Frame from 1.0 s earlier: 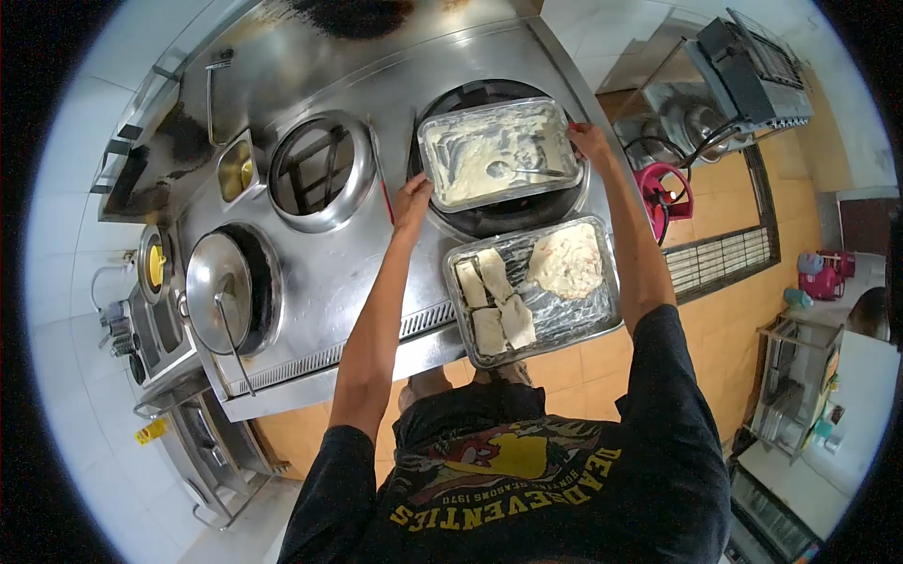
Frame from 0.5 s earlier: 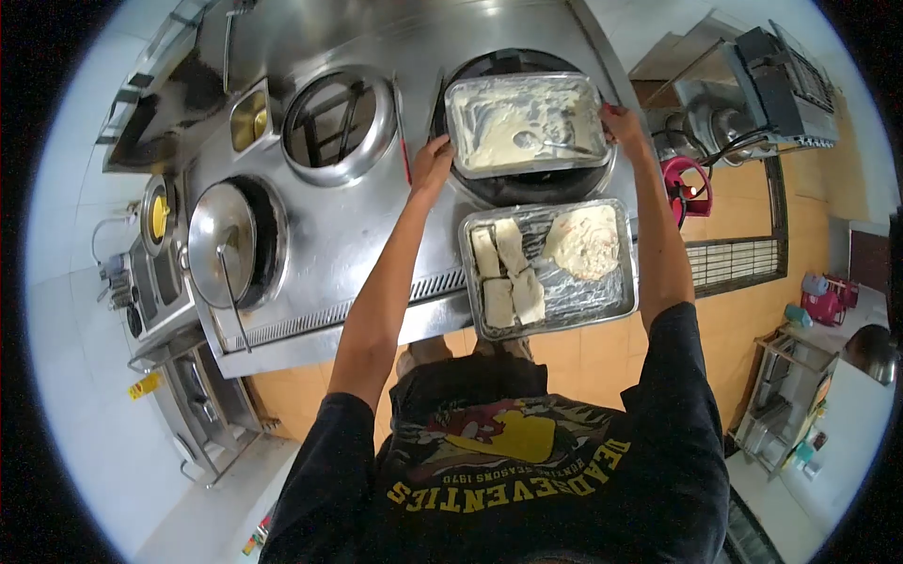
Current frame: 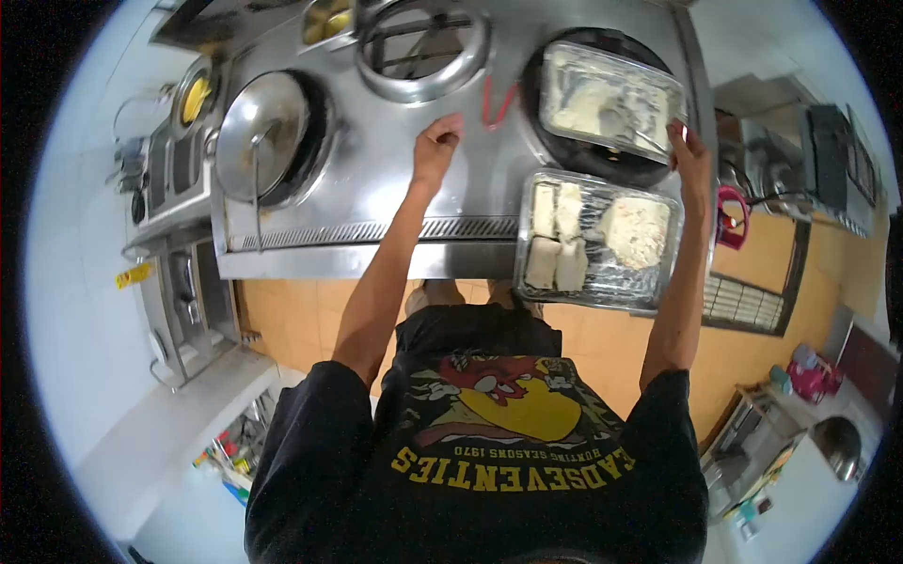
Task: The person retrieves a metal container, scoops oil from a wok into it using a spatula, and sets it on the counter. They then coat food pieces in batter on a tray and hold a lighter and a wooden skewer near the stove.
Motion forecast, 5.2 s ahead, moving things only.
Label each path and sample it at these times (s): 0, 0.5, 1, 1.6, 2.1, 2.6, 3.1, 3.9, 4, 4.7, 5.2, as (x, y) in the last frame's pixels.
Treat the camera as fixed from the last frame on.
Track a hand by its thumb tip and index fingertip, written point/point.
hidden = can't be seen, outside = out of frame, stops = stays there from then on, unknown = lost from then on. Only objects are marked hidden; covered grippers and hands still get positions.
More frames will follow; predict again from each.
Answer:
red lighter: (684, 134) (513, 171) (405, 226) (366, 254) (325, 264) (288, 279) (282, 282) (252, 274) (252, 273) (320, 321) (344, 331)
wooden skewer: hidden hidden hidden hidden hidden hidden hidden (246, 287) (245, 279) (282, 318) (296, 324)
left hand: (458, 135)/(461, 118) (373, 204)/(369, 190) (323, 253)/(321, 243) (274, 289)/(273, 281) (227, 251)/(227, 248) (232, 235)/(232, 231) (234, 238)/(230, 235) (247, 304)/(249, 299) (249, 309)/(249, 303) (283, 345)/(286, 343) (299, 354)/(303, 351)
right hand: (671, 128)/(669, 126) (493, 168)/(502, 160) (380, 224)/(394, 208) (355, 253)/(357, 244) (317, 263)/(322, 257) (278, 278)/(285, 273) (275, 284)/(281, 277) (242, 275)/(250, 274) (243, 275)/(250, 275) (317, 314)/(322, 310) (343, 338)/(341, 329)

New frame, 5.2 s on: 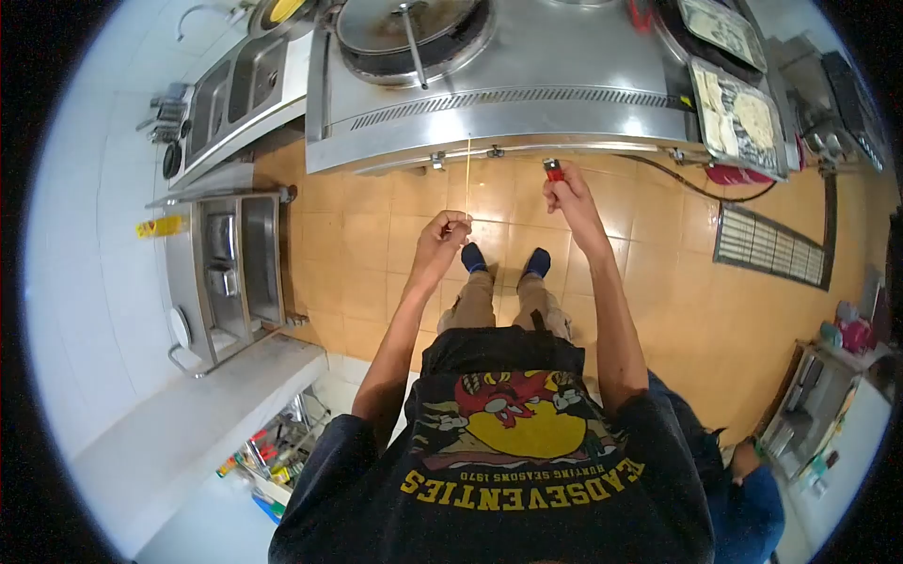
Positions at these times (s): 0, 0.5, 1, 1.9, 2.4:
red lighter: (555, 172) (519, 169) (517, 134) (516, 122) (526, 109)
wooden skewer: (468, 176) (451, 180) (465, 167) (495, 161) (522, 147)
left hand: (464, 226)/(469, 223) (442, 231)/(449, 227) (473, 213)/(477, 207) (507, 197)/(508, 197) (533, 180)/(532, 180)
right hand: (554, 179)/(546, 173) (530, 145)/(505, 164) (514, 107)/(511, 138) (513, 103)/(516, 129) (525, 92)/(527, 118)

